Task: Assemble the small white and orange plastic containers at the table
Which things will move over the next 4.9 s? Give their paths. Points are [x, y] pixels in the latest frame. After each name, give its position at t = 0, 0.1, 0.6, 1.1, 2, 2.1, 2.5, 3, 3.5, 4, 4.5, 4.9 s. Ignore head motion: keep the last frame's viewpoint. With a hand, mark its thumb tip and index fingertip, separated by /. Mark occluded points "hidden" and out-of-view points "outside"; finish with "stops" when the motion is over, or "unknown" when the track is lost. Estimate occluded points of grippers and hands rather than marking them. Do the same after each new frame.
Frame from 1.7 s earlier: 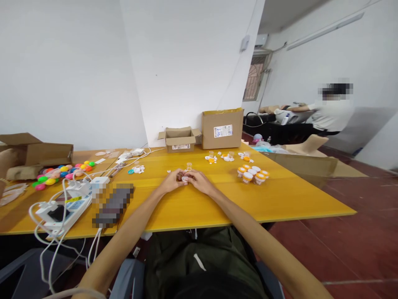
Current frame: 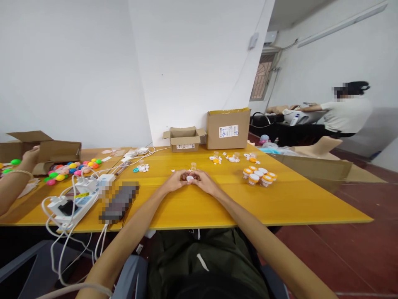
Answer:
white and orange plastic insert: hidden hidden hidden hidden [187, 171] [187, 171] [187, 171] [187, 171] [186, 172] [184, 172] [180, 168] [180, 166]
left hand: [191, 183]/[192, 178] [191, 183]/[192, 177] [191, 183]/[192, 177] [186, 180]/[189, 175] [173, 172]/[177, 172] [174, 172]/[177, 173] [176, 172]/[179, 173] [176, 175]/[186, 172] [177, 175]/[187, 172] [180, 173]/[184, 176] [179, 168]/[181, 170] [179, 166]/[182, 166]
right hand: [187, 182]/[187, 180] [187, 182]/[187, 181] [187, 181]/[187, 180] [187, 181]/[186, 179] [190, 175]/[189, 176] [188, 178]/[187, 177] [186, 185]/[186, 178] [192, 176]/[189, 174] [187, 180]/[187, 178] [187, 184]/[186, 179] [184, 181]/[182, 177] [183, 178]/[183, 170]

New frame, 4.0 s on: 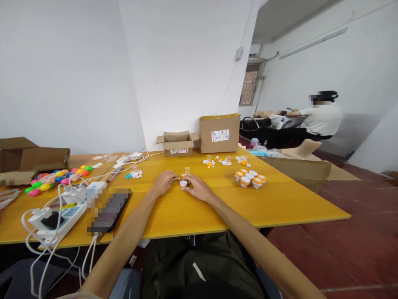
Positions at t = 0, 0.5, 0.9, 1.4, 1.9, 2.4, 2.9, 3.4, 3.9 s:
white and orange plastic insert: [178, 177] [175, 173] [175, 171] [180, 173] [186, 171] [185, 172] [179, 172] stops
left hand: [175, 179]/[179, 181] [173, 173]/[175, 175] [173, 171]/[176, 171] [180, 173]/[181, 176] [170, 177]/[174, 176] [172, 173]/[173, 174] [178, 170]/[178, 169] [182, 174]/[180, 172] [182, 174]/[181, 173]
right hand: [181, 189]/[180, 184] [178, 186]/[176, 182] [178, 184]/[178, 175] [181, 174]/[179, 177] [184, 171]/[185, 174] [183, 173]/[184, 175] [179, 174]/[180, 176] stops

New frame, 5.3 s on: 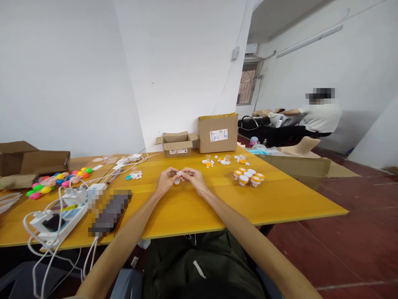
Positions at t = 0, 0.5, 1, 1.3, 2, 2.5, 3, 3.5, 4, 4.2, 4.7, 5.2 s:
right hand: [179, 174]/[180, 173] [180, 175]/[180, 173] [178, 176]/[180, 174] [178, 176]/[181, 174] [178, 176]/[180, 175] [178, 176]/[180, 175] [178, 176]/[180, 174] [178, 176]/[179, 172] [178, 176]/[179, 174] [178, 176]/[180, 174] [179, 175]/[180, 172] [188, 176]/[182, 174]

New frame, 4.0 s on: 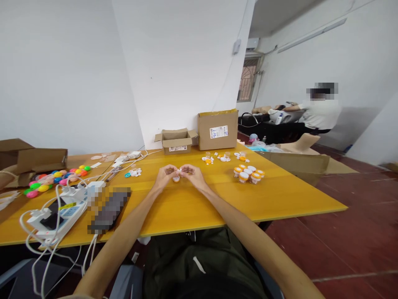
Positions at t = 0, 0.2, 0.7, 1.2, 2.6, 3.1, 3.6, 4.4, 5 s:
left hand: [181, 172]/[177, 173] [181, 172]/[177, 172] [182, 173]/[178, 172] [181, 172]/[177, 173] [177, 173]/[178, 174] [178, 174]/[178, 174] [178, 174]/[179, 169] [181, 176]/[182, 162] [184, 172]/[184, 167]
right hand: [177, 173]/[179, 171] [177, 173]/[179, 171] [179, 172]/[180, 170] [187, 174]/[181, 171] [180, 172]/[177, 175] [180, 172]/[176, 174] [179, 173]/[178, 174] [180, 170]/[180, 171] [181, 168]/[182, 171]

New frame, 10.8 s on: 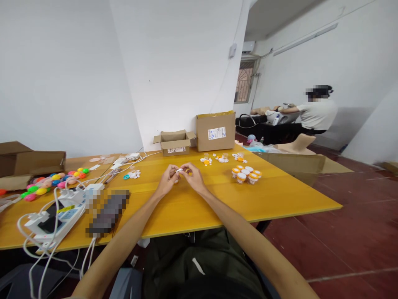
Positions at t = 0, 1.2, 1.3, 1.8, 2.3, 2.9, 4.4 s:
left hand: [181, 172]/[178, 172] [180, 171]/[180, 173] [180, 171]/[180, 174] [180, 172]/[178, 173] [179, 173]/[178, 173] [179, 182]/[175, 173] [183, 184]/[180, 181]
right hand: [179, 170]/[179, 171] [179, 168]/[179, 172] [179, 168]/[180, 173] [179, 170]/[177, 169] [179, 171]/[178, 171] [182, 169]/[181, 168] [178, 178]/[173, 178]

